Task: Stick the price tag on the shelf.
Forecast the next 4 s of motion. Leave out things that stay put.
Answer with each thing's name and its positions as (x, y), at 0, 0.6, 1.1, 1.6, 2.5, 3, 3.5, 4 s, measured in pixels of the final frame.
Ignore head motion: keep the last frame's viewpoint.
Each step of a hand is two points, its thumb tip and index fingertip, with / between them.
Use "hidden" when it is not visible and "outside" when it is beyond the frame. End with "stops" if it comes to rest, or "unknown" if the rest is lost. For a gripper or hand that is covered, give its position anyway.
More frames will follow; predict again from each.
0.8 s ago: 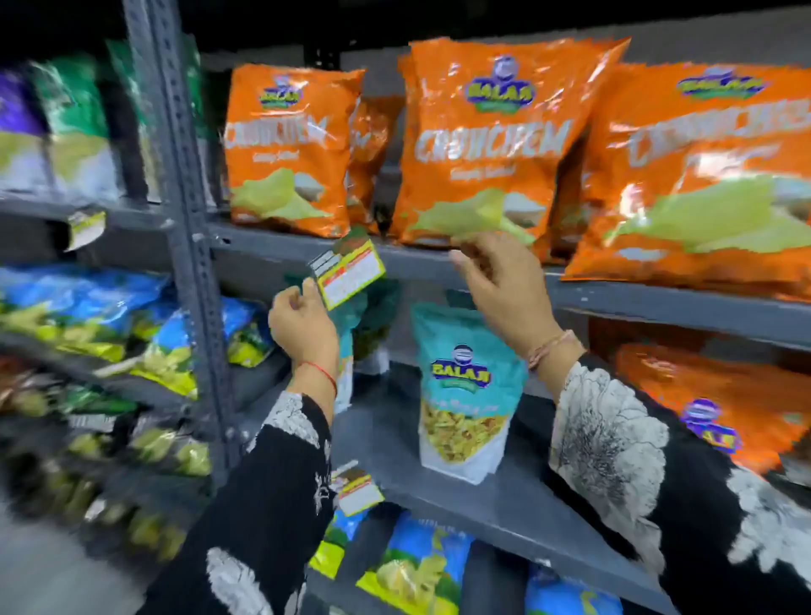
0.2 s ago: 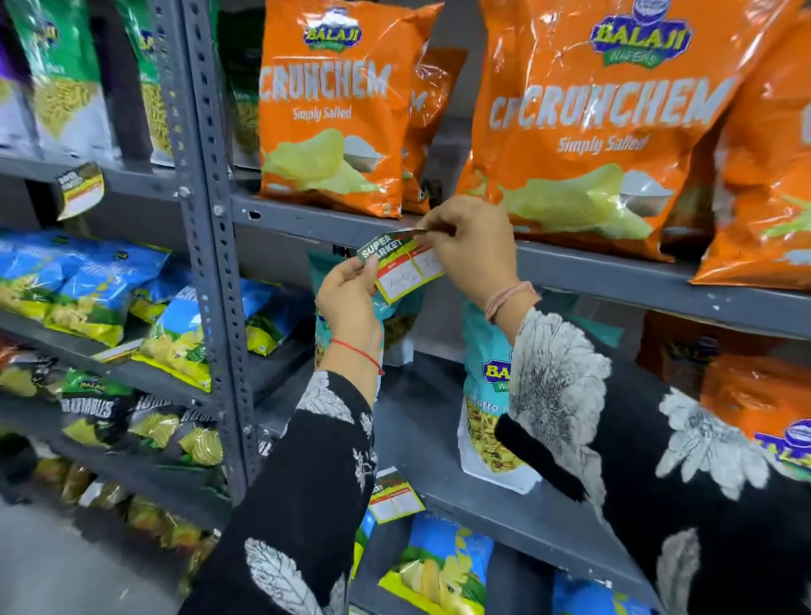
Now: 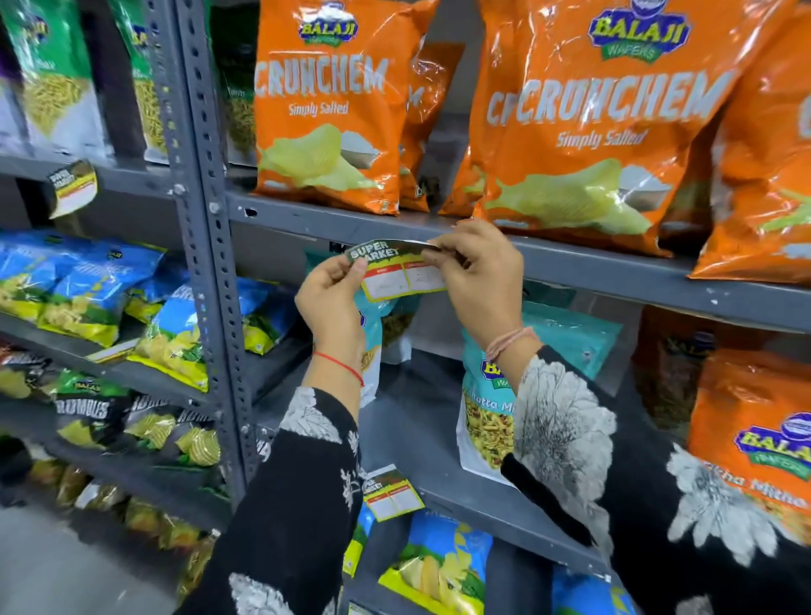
left hand: (363, 263)/(356, 260) (370, 236)/(359, 234) (402, 263)/(382, 260) outside outside outside outside outside
right hand: (433, 251)/(432, 249) (433, 236)/(436, 245) (482, 257)/(507, 273) outside outside outside outside outside

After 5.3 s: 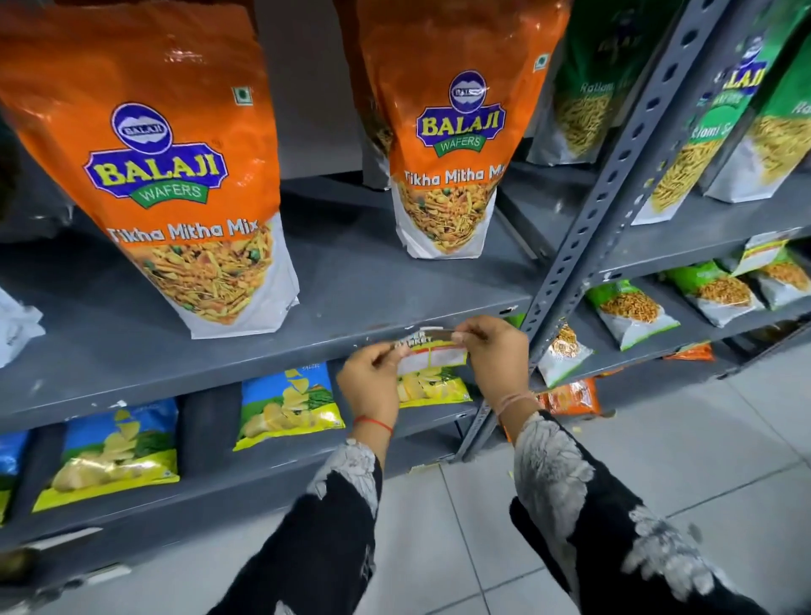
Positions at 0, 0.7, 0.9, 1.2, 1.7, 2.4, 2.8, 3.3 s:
yellow supermarket price tag: (430, 351) (415, 340) (409, 340) (428, 342) (428, 342) hidden hidden hidden
left hand: (404, 346)/(399, 345) (401, 334)/(383, 365) (402, 330)/(372, 359) (353, 354)/(342, 366) outside outside outside outside
right hand: (459, 337)/(456, 335) (442, 328)/(447, 321) (420, 326)/(448, 316) (357, 361)/(389, 345) outside outside outside outside

